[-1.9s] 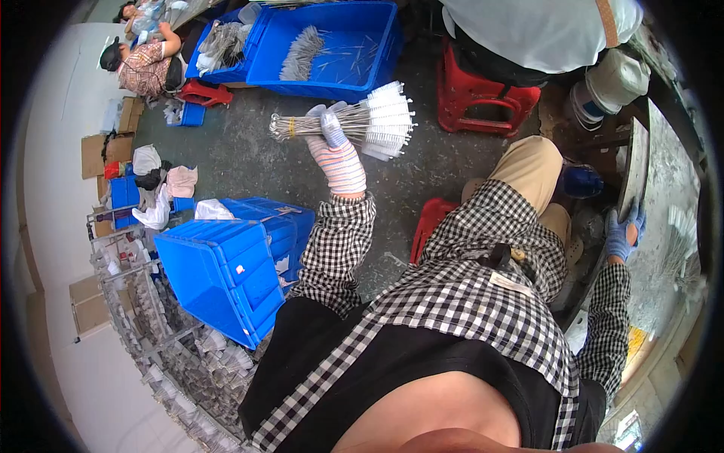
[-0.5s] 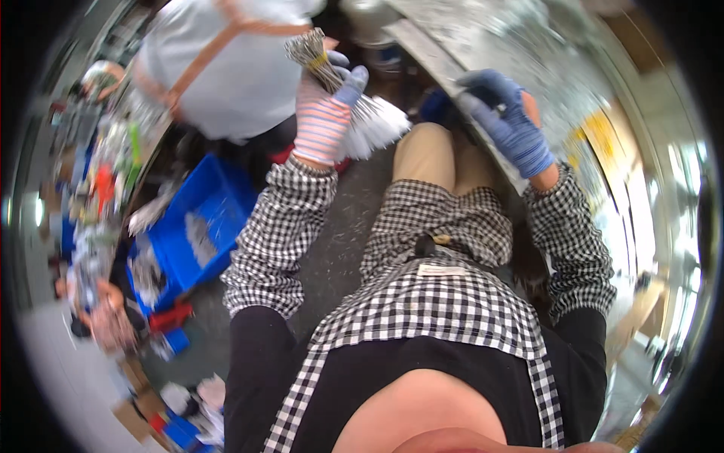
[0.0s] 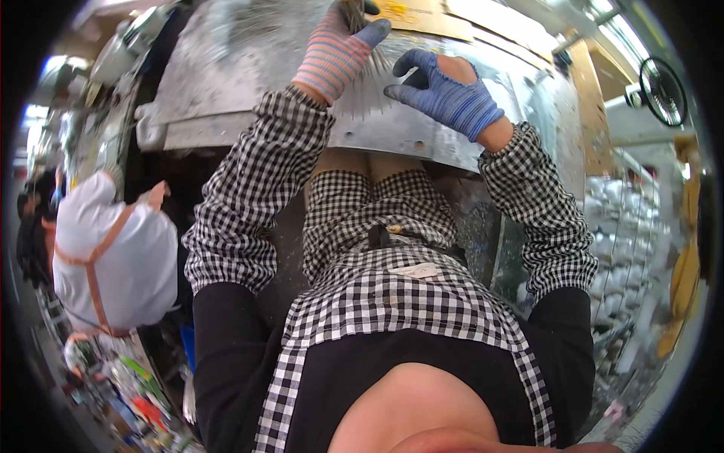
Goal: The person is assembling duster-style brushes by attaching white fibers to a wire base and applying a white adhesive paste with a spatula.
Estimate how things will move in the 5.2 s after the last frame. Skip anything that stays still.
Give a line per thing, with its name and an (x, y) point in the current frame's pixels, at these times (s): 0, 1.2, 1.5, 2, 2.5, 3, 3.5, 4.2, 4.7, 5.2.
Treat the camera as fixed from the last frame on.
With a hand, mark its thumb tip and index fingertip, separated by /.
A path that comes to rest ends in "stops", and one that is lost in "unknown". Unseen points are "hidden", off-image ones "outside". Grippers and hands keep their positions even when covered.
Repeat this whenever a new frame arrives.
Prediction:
rubber-banded bundle of white wire brushes: (360, 57) (482, 104) (506, 113) (445, 82) (290, 118) (241, 337) (257, 372) (278, 387) (287, 393) (281, 389)
left hand: (371, 25)/(364, 12) (502, 98)/(512, 96) (500, 75)/(497, 63) (425, 91)/(442, 87) (261, 93)/(262, 85) (217, 321)/(210, 327) (237, 362)/(237, 367) (260, 380)/(260, 382) (270, 392)/(270, 394) (265, 386)/(264, 388)
right hand: (388, 91)/(399, 76) (490, 119)/(488, 106) (547, 134)/(548, 127) (521, 32)/(518, 33) (466, 7)/(466, 13) (281, 100)/(273, 77) (267, 113)/(251, 85) (270, 107)/(249, 87) stops

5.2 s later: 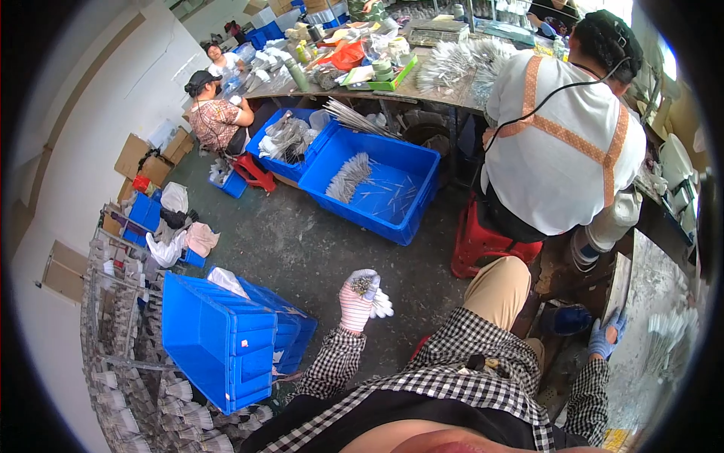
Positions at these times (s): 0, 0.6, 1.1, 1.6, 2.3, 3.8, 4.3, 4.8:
rubber-banded bundle of white wire brushes: (371, 294) (375, 292) (378, 290) (377, 290) (379, 292) (393, 222) (393, 274) (390, 284)
left hand: (378, 279)/(373, 273) (383, 275)/(379, 272) (391, 273)/(388, 269) (393, 275)/(389, 272) (393, 275)/(389, 271) (411, 191)/(404, 176) (412, 256)/(407, 250) (408, 268)/(406, 264)

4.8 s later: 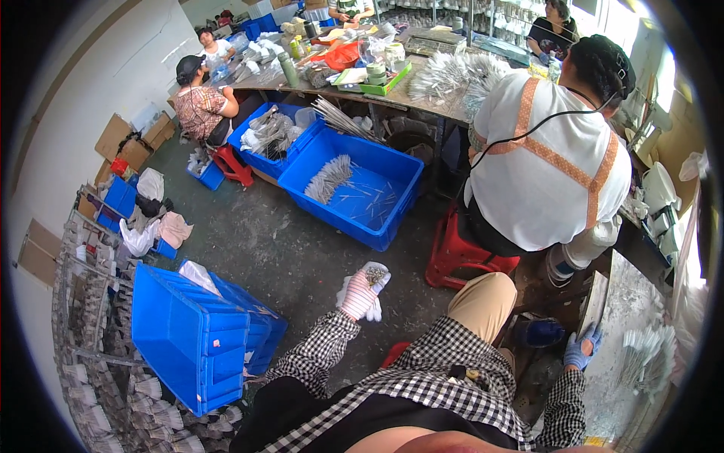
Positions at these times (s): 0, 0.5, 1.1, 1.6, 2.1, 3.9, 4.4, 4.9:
rubber-banded bundle of white wire brushes: (368, 290) (385, 279) (411, 274) (439, 276) (488, 291) (575, 327) (621, 364) (634, 366)
left hand: (387, 275)/(384, 271) (410, 267)/(405, 262) (438, 266)/(434, 262) (475, 275)/(471, 269) (520, 302)/(519, 294) (605, 328)/(603, 313) (642, 374)/(650, 351) (658, 364)/(663, 352)

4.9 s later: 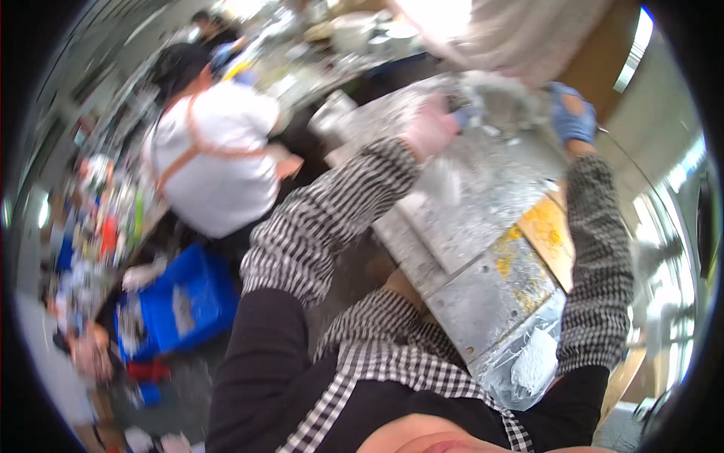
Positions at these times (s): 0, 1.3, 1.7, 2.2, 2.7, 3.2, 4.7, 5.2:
rubber-banded bundle of white wire brushes: (447, 147) (490, 138) (507, 146) (611, 199) (598, 191) hidden hidden hidden
left hand: (474, 109)/(468, 97) (515, 100)/(517, 100) (513, 117)/(520, 113) (634, 191)/(625, 180) (473, 254)/(480, 233) (343, 306)/(338, 297) outside outside
right hand: (558, 93)/(554, 88) (525, 103)/(527, 93) (540, 114)/(543, 98) (662, 222)/(670, 205) (471, 315)/(472, 295) (380, 180)/(387, 144) (391, 177)/(390, 146) (387, 181)/(389, 149)

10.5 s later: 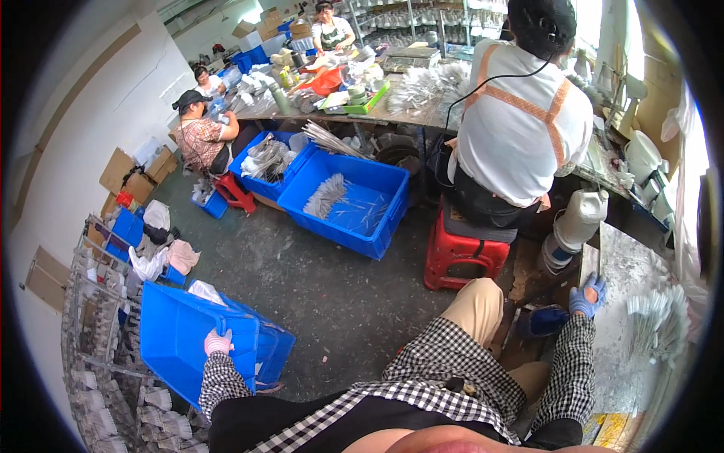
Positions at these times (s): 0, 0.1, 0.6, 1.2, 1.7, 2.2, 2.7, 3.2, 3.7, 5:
bunch of loose white wire brushes: hidden hidden hidden (636, 318) (637, 306) (603, 322) (587, 318) (576, 402) (522, 425) (545, 435)
left hand: (231, 330)/(214, 327) (229, 331)/(217, 330) (233, 330)/(217, 324) (450, 280)/(459, 269) (614, 312)/(638, 316) (587, 337)/(605, 340) (568, 335)/(581, 344) (581, 400)/(577, 415) (531, 426)/(537, 433) (556, 446)/(555, 445)
right hand: (576, 291)/(598, 272) (576, 291)/(597, 272) (573, 295)/(596, 280) (590, 301)/(598, 297) (619, 332)/(627, 325) (620, 323)/(621, 317) (619, 350)/(621, 341) (598, 397)/(609, 383) (520, 427)/(519, 427) outside/(522, 445)

